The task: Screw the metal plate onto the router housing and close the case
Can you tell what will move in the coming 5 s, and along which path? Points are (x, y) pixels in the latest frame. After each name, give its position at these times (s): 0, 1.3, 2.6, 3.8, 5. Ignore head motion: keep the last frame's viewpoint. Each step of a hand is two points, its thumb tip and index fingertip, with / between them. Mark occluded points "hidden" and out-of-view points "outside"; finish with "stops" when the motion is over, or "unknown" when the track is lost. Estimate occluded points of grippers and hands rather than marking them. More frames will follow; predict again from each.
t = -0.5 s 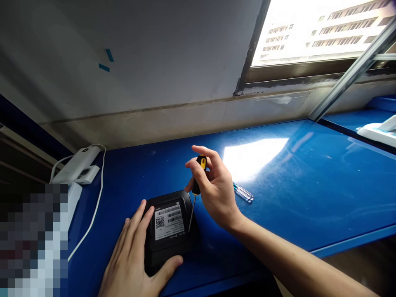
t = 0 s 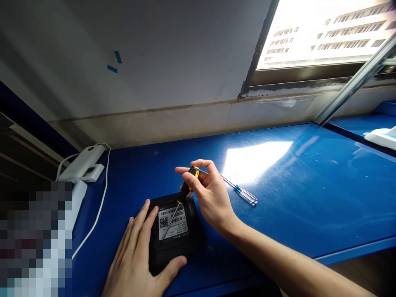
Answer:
black and yellow screwdriver: (184, 191) (179, 194) (180, 193) (181, 192) (213, 167)
right hand: (182, 170)/(191, 167) (188, 175)/(179, 161) (187, 175)/(180, 165) (183, 176)/(181, 168) (214, 145)/(215, 134)

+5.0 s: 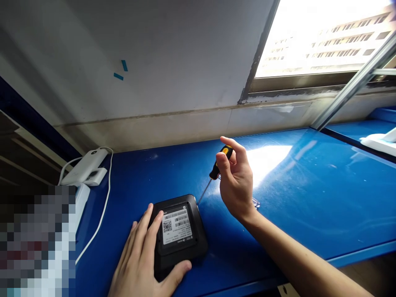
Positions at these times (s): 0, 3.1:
black and yellow screwdriver: (216, 171) (187, 203)
clear blue-handled screwdriver: (255, 203) (215, 232)
left hand: (173, 251)/(161, 212) (188, 256)/(167, 215)
right hand: (217, 150)/(218, 139) (214, 232)/(227, 222)

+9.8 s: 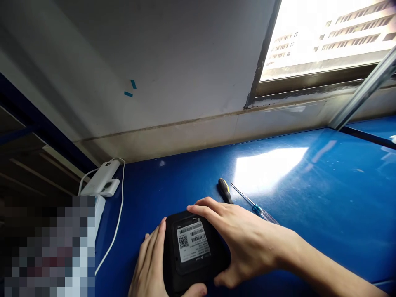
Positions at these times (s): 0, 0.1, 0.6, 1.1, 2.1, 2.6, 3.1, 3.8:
black router cover with label and metal plate: (194, 243) (194, 242) (197, 233) (198, 232) (220, 193) (203, 184) (185, 191) (182, 189)
black router housing with green circuit board: (192, 259) (193, 258) (190, 263) (193, 263) (190, 257) (191, 262) (191, 267) (192, 268)
left hand: (178, 271)/(163, 221) (179, 273)/(163, 222) (185, 276)/(174, 223) (190, 270)/(174, 223) (188, 272)/(160, 229) unknown
right hand: (224, 290)/(185, 207) (224, 288)/(187, 207) (224, 276)/(195, 204) (221, 282)/(201, 196) (234, 213)/(225, 164) (225, 191)/(191, 166) (210, 206)/(172, 212) (201, 211)/(181, 197)

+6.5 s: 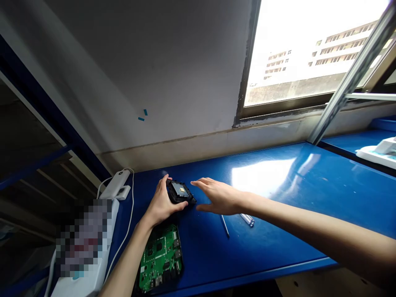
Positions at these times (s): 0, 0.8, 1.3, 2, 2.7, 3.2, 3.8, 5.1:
black and yellow screwdriver: (223, 219) (223, 219) (223, 219) (223, 219) (223, 219) (218, 203) (214, 185) (209, 193)
black router cover with label and metal plate: hidden (176, 186) (186, 179) (185, 184) (200, 233) (204, 234) stops
right hand: (197, 209)/(190, 183) (185, 197)/(176, 175) (199, 197)/(184, 169) (201, 200)/(183, 171) (206, 238)/(201, 206) unknown

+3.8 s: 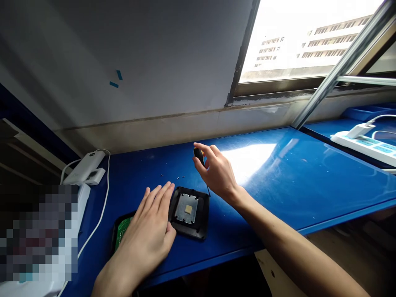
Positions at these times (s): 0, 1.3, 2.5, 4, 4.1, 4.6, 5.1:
black and yellow screwdriver: (202, 165) (210, 170) (201, 177) (202, 179) (203, 175) (202, 177) (200, 182)
left hand: (174, 221)/(176, 185) (186, 232)/(179, 195) (186, 241)/(180, 198) (187, 242)/(182, 202) stops
right hand: (196, 156)/(194, 144) (192, 171)/(189, 157) (201, 168)/(191, 164) (187, 183)/(190, 173) (190, 176)/(189, 168) (183, 179)/(192, 169) (188, 187)/(188, 174)

